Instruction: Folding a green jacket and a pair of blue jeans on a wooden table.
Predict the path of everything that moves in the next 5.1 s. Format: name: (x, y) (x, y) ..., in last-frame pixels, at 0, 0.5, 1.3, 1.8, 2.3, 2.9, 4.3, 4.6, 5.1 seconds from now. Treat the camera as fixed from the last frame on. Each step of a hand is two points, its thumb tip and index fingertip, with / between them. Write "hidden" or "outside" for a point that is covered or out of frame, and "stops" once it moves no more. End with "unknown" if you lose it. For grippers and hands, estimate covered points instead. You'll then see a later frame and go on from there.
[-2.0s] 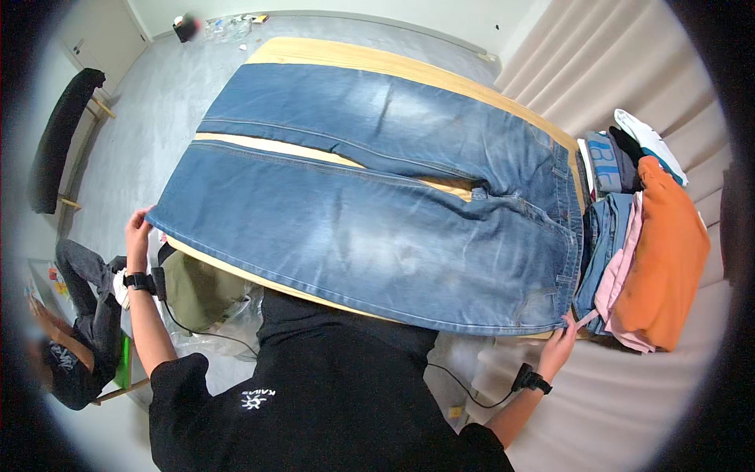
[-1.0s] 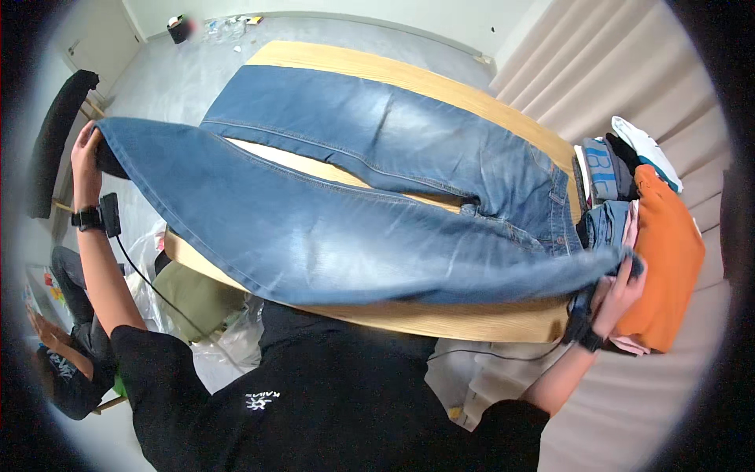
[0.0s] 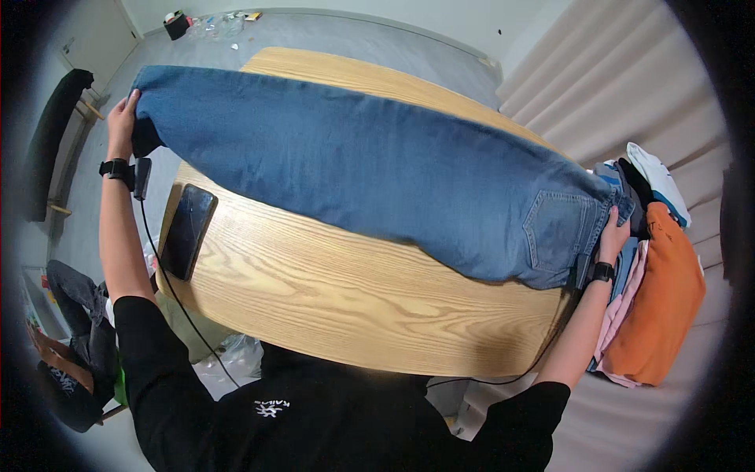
blue jeans: (377, 168) (399, 173) (384, 169) (389, 167) (397, 195) (362, 200) (405, 211) (410, 217) (397, 214)
left hand: (139, 89)/(144, 94) (168, 117)/(172, 125) (180, 154)/(188, 164) (173, 134)/(178, 121) (137, 133)/(137, 114) (135, 133)/(137, 118) (144, 139)/(146, 122) (139, 128)/(138, 110) (141, 136)/(137, 115)
right hand: (613, 206)/(616, 206) (574, 223)/(594, 204) (518, 270)/(535, 234) (513, 267)/(532, 233) (509, 286)/(519, 259) (528, 277)/(528, 266) (546, 273)/(557, 262) (561, 282)/(583, 285) (567, 291)/(573, 285)

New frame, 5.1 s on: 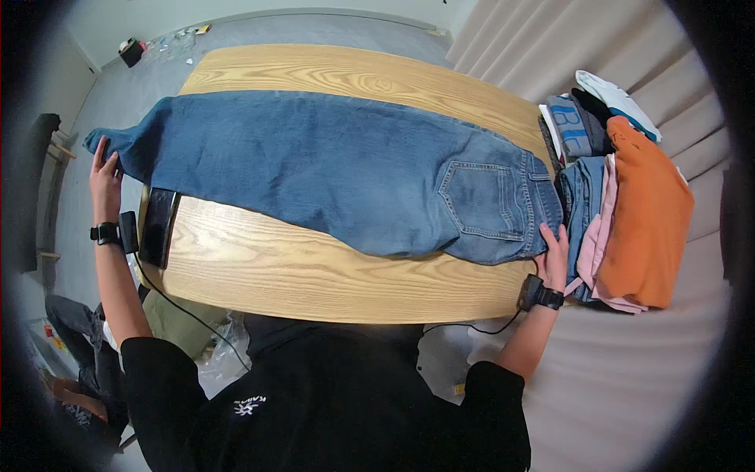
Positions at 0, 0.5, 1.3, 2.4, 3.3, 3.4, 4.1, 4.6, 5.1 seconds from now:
blue jeans: (342, 168) (335, 169) (305, 158) (344, 156) (335, 158) (327, 151) (299, 168) (398, 186) (406, 174)
left hand: (112, 152)/(106, 135) (115, 142)/(105, 120) (128, 111)/(113, 77) (306, 205)/(313, 148) (265, 132)/(272, 123) (226, 119)/(233, 114) (128, 113)/(140, 102) (379, 172)/(412, 146) (340, 204)/(349, 174)
right hand: (543, 225)/(550, 220) (584, 115)/(597, 112) (392, 223)/(381, 194) (413, 162)/(426, 156) (319, 228)/(308, 154) (324, 235)/(310, 170) (450, 112)/(448, 105) (605, 162)/(605, 150) (594, 169)/(596, 160)

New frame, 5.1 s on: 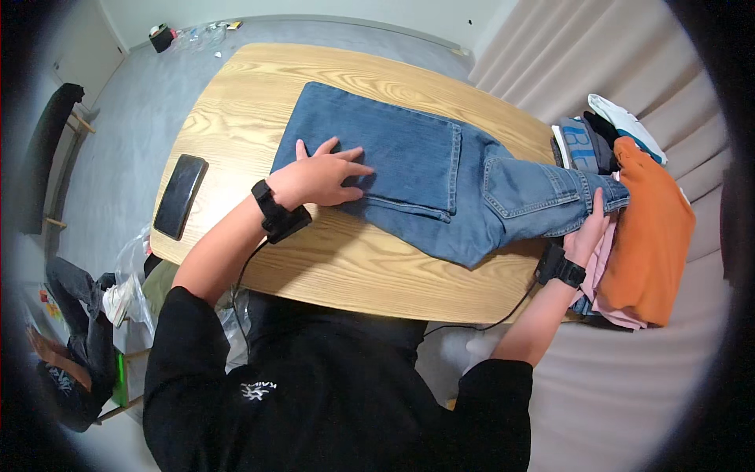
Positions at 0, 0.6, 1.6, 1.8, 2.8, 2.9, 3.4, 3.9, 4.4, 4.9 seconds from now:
blue jeans: (425, 177) (364, 149) (365, 155) (367, 155) (254, 127) (152, 244) (99, 319) (162, 303) (160, 300) (157, 291)
left hand: (359, 199)/(370, 173) (279, 122)/(293, 134) (286, 141)/(288, 139) (289, 142)/(293, 146) (146, 153)/(148, 104) (69, 218)/(54, 182) (62, 292)/(62, 283) (176, 329)/(173, 325) (180, 333)/(172, 326) (138, 335)/(129, 335)
right hand: (599, 185)/(602, 178) (391, 181)/(390, 156) (444, 191)/(460, 170) (448, 192)/(461, 172) (463, 201)/(458, 185) (465, 199)/(460, 185) (470, 189)/(464, 182) (476, 184)/(470, 177) (471, 190)/(466, 185) (473, 191)/(468, 185)

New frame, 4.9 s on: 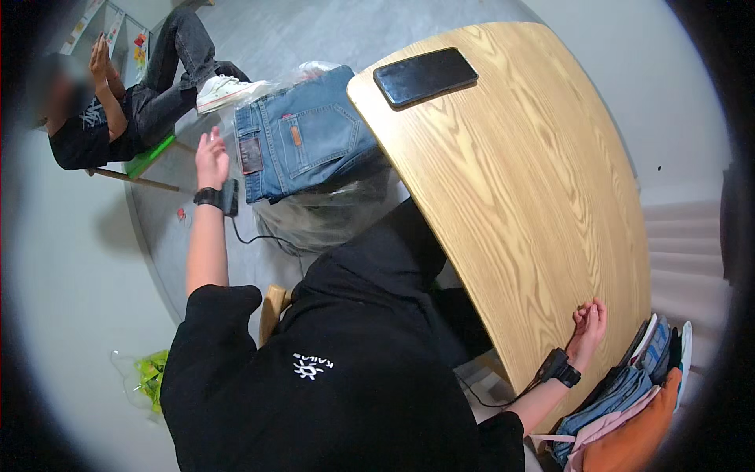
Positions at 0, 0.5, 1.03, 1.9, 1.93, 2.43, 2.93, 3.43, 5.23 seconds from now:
left hand: (219, 138)/(207, 131) (229, 131)/(216, 119) (253, 99)/(260, 87) (649, 237)/(651, 241) (647, 241)/(649, 245) (624, 206)/(624, 211) (677, 231)/(673, 238) unknown
right hand: (595, 306)/(595, 299) (595, 307)/(595, 300) (596, 304)/(595, 297) (473, 214)/(448, 224) (477, 211)/(451, 221) (576, 230)/(548, 223) (377, 199)/(364, 215) (395, 153)/(383, 181) (425, 244)/(448, 236)

